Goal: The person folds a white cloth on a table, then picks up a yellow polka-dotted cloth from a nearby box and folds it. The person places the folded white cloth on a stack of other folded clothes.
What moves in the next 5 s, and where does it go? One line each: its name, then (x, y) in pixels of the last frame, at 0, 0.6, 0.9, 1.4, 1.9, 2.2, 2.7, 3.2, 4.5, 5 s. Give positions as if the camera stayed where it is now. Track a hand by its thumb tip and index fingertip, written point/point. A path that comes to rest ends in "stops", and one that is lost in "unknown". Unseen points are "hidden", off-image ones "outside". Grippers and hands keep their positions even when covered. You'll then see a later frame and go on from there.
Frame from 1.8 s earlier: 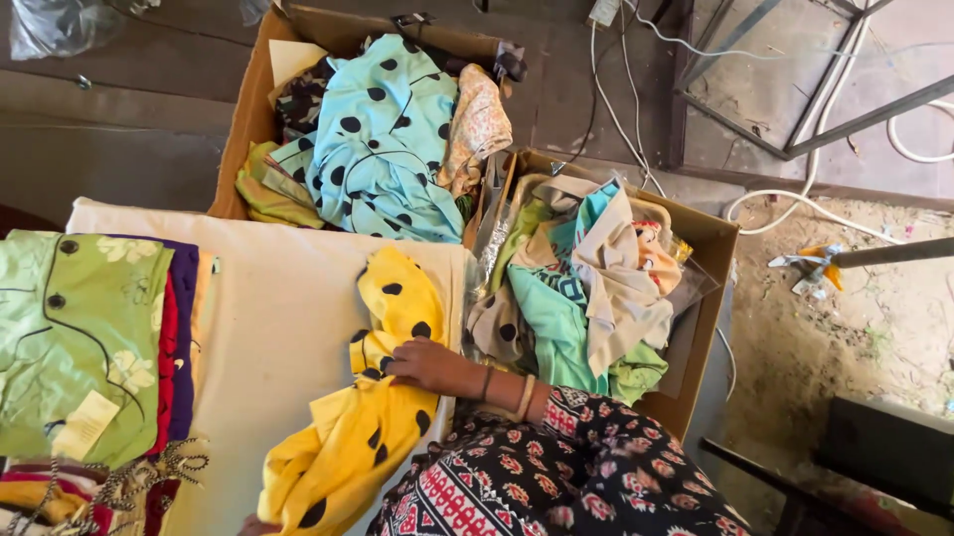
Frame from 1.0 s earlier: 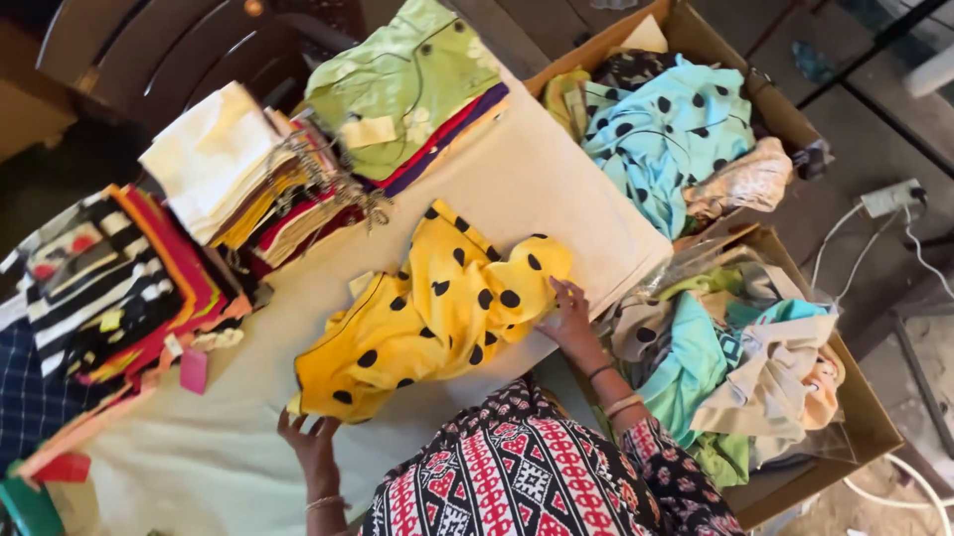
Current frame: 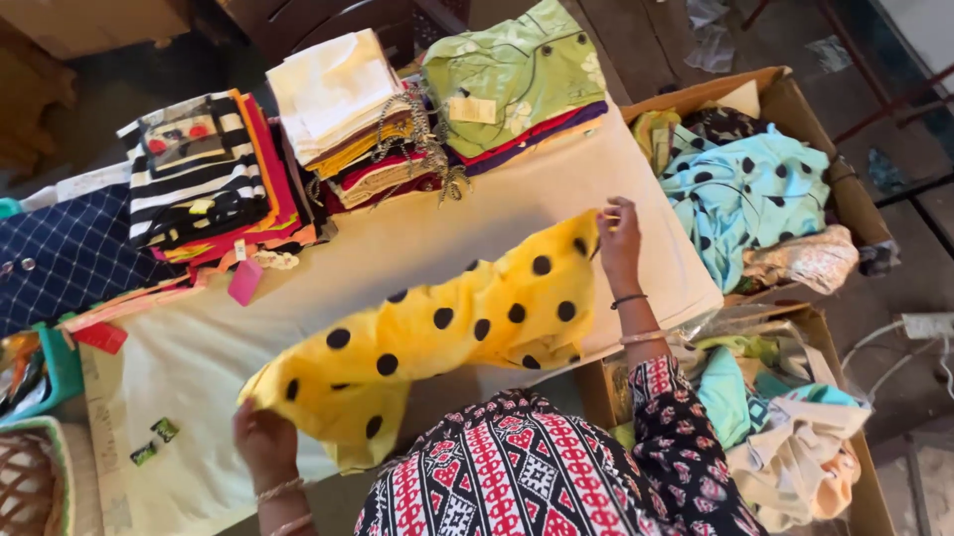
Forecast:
yellow polka-dotted garment: (440, 320) (430, 328) (401, 317) (427, 291) (415, 289) (412, 282) (428, 299) (411, 304) (400, 309) (392, 296)
left hand: (249, 403)/(263, 376) (234, 413)/(247, 400) (191, 386)/(199, 364) (379, 398)/(354, 379) (290, 342)/(265, 333) (426, 346)/(425, 327) (447, 382)/(438, 376) (445, 381)/(431, 371) (350, 388)/(336, 372) (312, 354)/(281, 338)
right hand: (599, 218)/(606, 206) (570, 288)/(568, 281) (583, 198)/(583, 194) (528, 313)/(532, 293) (589, 230)/(593, 224) (457, 340)/(448, 327) (466, 376)/(467, 365) (459, 366)/(457, 361) (487, 325)/(495, 322) (494, 229)/(502, 216)

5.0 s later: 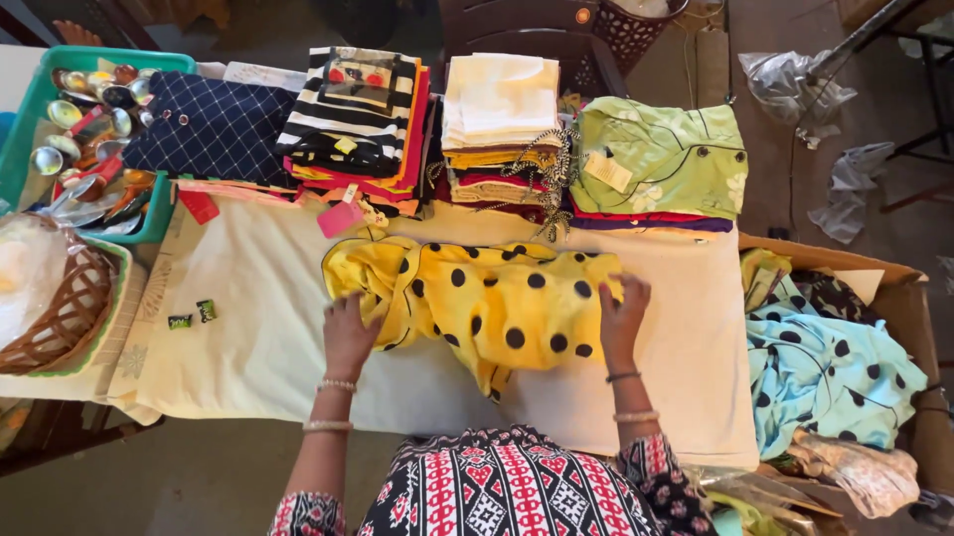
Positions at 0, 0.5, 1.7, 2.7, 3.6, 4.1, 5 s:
yellow polka-dotted garment: (477, 302) (477, 301) (519, 292) (524, 283) (483, 325) (479, 325) (479, 345)
left hand: (380, 319)/(362, 292) (337, 306)/(329, 297) (380, 287)/(374, 291) (376, 325)/(375, 307) (366, 363)/(354, 366) (374, 349)/(387, 349) (358, 355)/(372, 351)
right hand: (598, 286)/(612, 279) (614, 342)/(615, 329) (715, 287)/(720, 281) (691, 320)/(690, 316) (629, 377)/(641, 362) (618, 377)/(649, 362) (612, 365)/(641, 363)

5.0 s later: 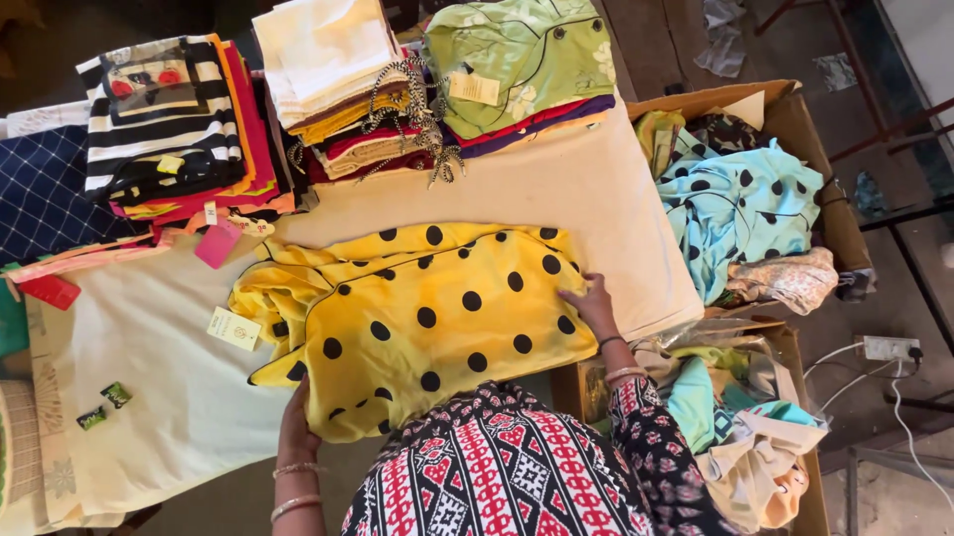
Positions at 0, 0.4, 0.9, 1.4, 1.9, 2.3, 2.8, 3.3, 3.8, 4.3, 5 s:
yellow polka-dotted garment: (425, 320) (424, 320) (388, 245) (411, 285) (406, 292) (405, 297) (411, 291) (425, 288) (432, 287) stops
left hand: (305, 378)/(320, 367) (267, 377)/(274, 366) (159, 294)/(171, 283) (280, 381)/(278, 377) (261, 384)/(269, 386) (278, 385)/(263, 396) (425, 344)/(427, 327) stops
right hand: (560, 290)/(588, 276) (587, 272)/(579, 264) (616, 171)/(610, 160) (590, 286)/(602, 275) (588, 283)/(597, 282) (588, 306)/(602, 297) (557, 274)/(565, 262) (578, 259)/(583, 241) (593, 229)/(596, 224) (584, 231)/(586, 229) (590, 258)/(589, 248)

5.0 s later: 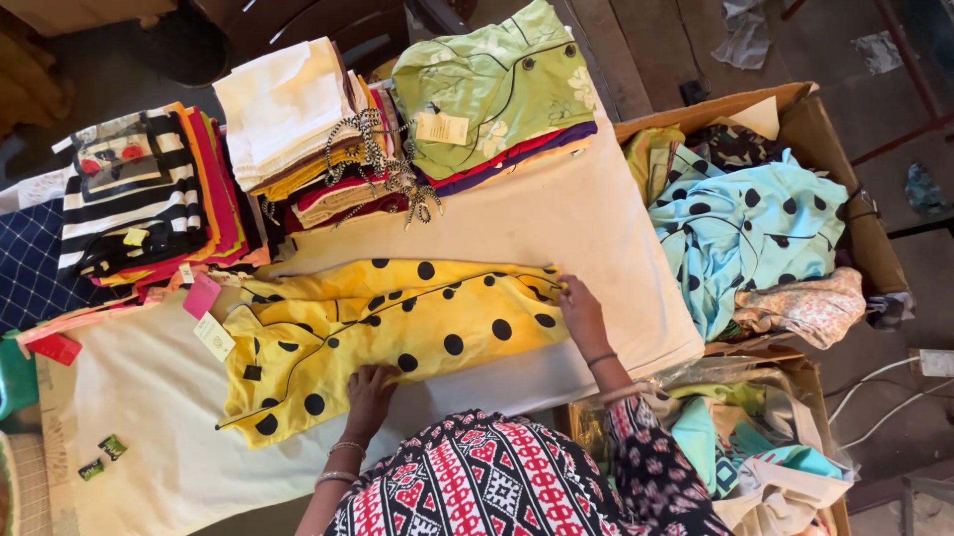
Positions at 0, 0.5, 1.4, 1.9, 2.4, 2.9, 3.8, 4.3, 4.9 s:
yellow polka-dotted garment: (391, 328) (391, 327) (395, 326) (390, 326) (392, 334) (395, 339) (394, 345) (377, 391) (382, 337)
left hand: (395, 384)/(395, 370) (394, 384)/(395, 369) (395, 384)/(394, 369) (396, 383)/(392, 368) (471, 350)/(472, 310) (494, 337)/(501, 328) (277, 423)/(229, 421) (171, 508)/(170, 493) (302, 413)/(271, 395)
right hand: (555, 295)/(554, 284) (555, 246)/(556, 241) (578, 306)/(583, 299) (535, 285)/(544, 248) (521, 344)/(511, 339) (546, 307)/(559, 278) (555, 337)/(563, 310) (610, 338)/(602, 325) (521, 337)/(526, 310)

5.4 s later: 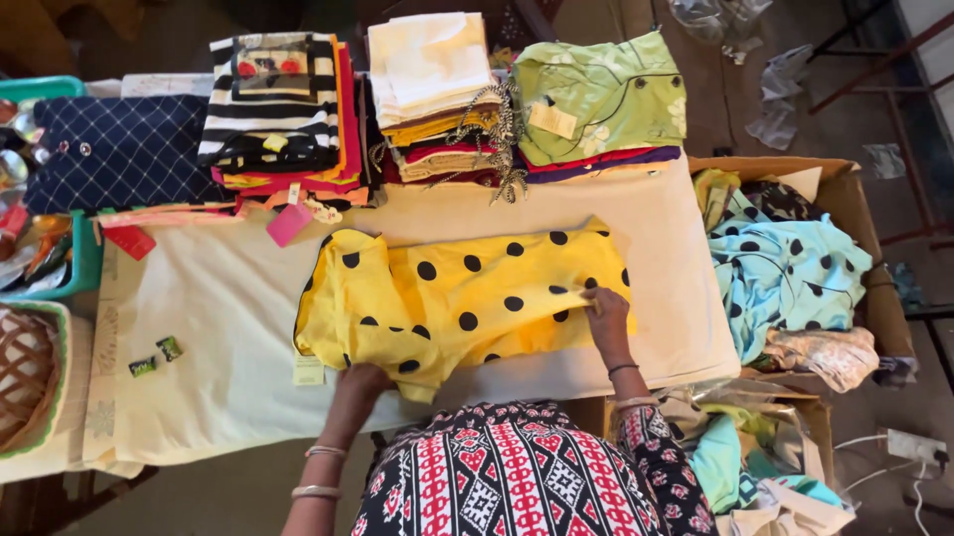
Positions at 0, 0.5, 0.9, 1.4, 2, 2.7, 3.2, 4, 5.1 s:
yellow polka-dotted garment: (462, 305) (452, 306) (477, 318) (490, 349) (484, 331) (472, 290) (462, 296) (464, 295) (478, 302)
left hand: (382, 387)/(385, 379) (452, 358)/(438, 307) (374, 321)/(367, 314) (322, 418)/(314, 408) (298, 234)/(295, 213) (327, 322)/(289, 311) (291, 331)/(283, 331) (310, 352)/(298, 341) (358, 358)/(335, 325)
right hand: (584, 307)/(585, 295) (588, 302)/(593, 293) (630, 339)/(625, 319) (668, 369)/(666, 343) (685, 303)/(680, 286) (612, 338)/(644, 326) (625, 335)/(631, 318) (647, 355)/(651, 360) (625, 376)/(637, 351)

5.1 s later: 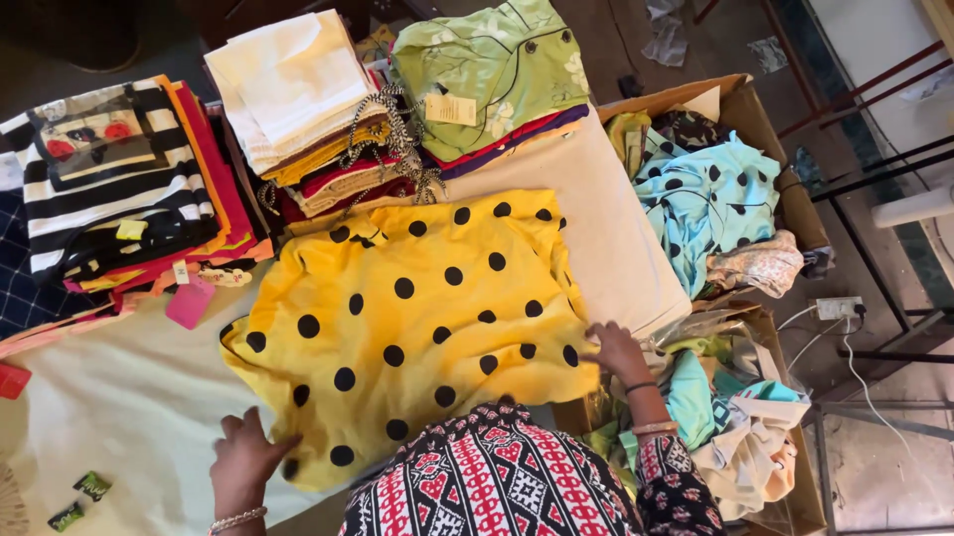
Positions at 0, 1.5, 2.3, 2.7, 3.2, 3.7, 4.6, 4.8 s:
left hand: (298, 433)/(260, 404) (304, 321)/(279, 306) (262, 333)/(257, 326) (261, 322)/(254, 305) (292, 252)/(286, 245) (282, 254)/(268, 246) (324, 296)/(305, 277) (277, 353)/(249, 347)
right hand: (580, 354)/(586, 326) (549, 265)/(564, 262) (486, 292)/(489, 268) (491, 291)/(493, 266) (538, 220)/(540, 206) (530, 182)/(530, 173) (570, 237)/(585, 217) (586, 284)/(593, 276)

